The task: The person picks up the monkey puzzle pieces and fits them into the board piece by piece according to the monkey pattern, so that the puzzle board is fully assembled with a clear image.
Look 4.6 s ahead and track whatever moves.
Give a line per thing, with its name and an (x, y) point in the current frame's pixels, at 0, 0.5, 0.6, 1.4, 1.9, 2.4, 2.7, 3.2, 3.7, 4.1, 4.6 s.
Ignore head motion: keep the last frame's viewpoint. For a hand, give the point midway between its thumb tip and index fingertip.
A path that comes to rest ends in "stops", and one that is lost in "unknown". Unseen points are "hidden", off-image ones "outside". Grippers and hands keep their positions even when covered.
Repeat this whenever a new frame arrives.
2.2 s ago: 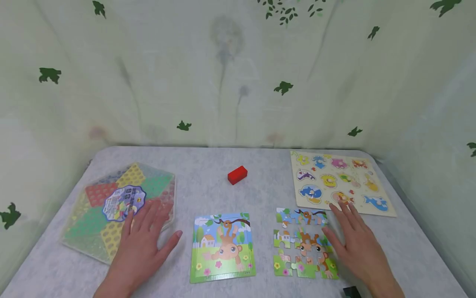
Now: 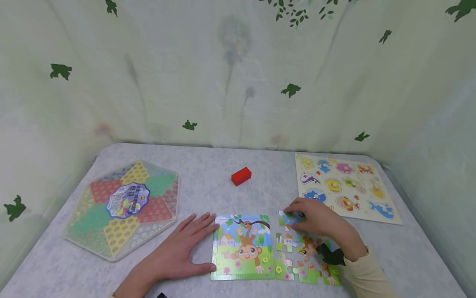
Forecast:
puzzle piece with sky and leaves: (286, 219) (286, 218) (286, 217) (277, 214) (264, 207) (245, 218) (239, 224) (232, 227) stops
right hand: (280, 220) (280, 220) (279, 219) (272, 214) (258, 209) (240, 218) (234, 225) (229, 231) stops

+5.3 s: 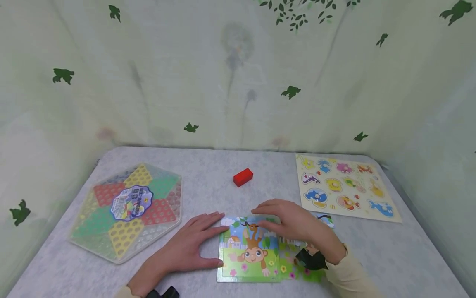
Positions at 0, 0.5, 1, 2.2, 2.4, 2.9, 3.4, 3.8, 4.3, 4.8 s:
right hand: (249, 219) (274, 217) (292, 215) (299, 222) (299, 222) (299, 222) (298, 223) (297, 222) (294, 220) (292, 220)

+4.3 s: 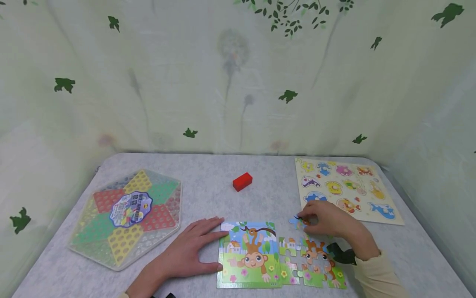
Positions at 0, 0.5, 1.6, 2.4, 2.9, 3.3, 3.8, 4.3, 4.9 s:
puzzle piece with branch and monkey tail: (301, 222) (301, 222) (296, 220) (285, 218) (277, 221) (272, 226) (264, 230) (256, 234) (249, 234)
right hand: (294, 224) (292, 223) (289, 221) (281, 217) (274, 223) (266, 227) (258, 231) (250, 234) (243, 237)

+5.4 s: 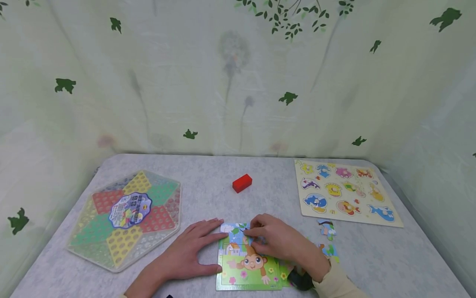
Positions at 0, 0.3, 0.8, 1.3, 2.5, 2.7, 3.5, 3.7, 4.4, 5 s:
right hand: (241, 239) (240, 239) (240, 238) (241, 239) (271, 229) (279, 225) (298, 218) (302, 217) (311, 224) (312, 227)

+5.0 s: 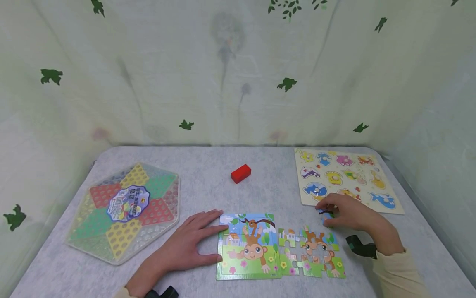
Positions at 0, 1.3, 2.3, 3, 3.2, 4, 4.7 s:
puzzle piece with branch tip: (326, 214) (315, 215) (297, 218) (284, 220) (280, 221) (267, 227) (265, 227)
right hand: (312, 218) (300, 218) (283, 220) (270, 220) (266, 222) (254, 228) (251, 229)

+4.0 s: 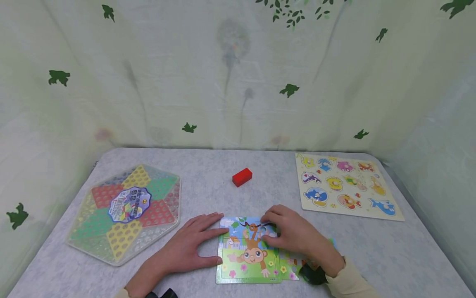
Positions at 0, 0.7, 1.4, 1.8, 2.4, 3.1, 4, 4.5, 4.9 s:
right hand: (255, 232) (251, 233) (249, 233) (249, 231) (249, 231) (250, 230) (258, 226) (269, 232) (275, 237)

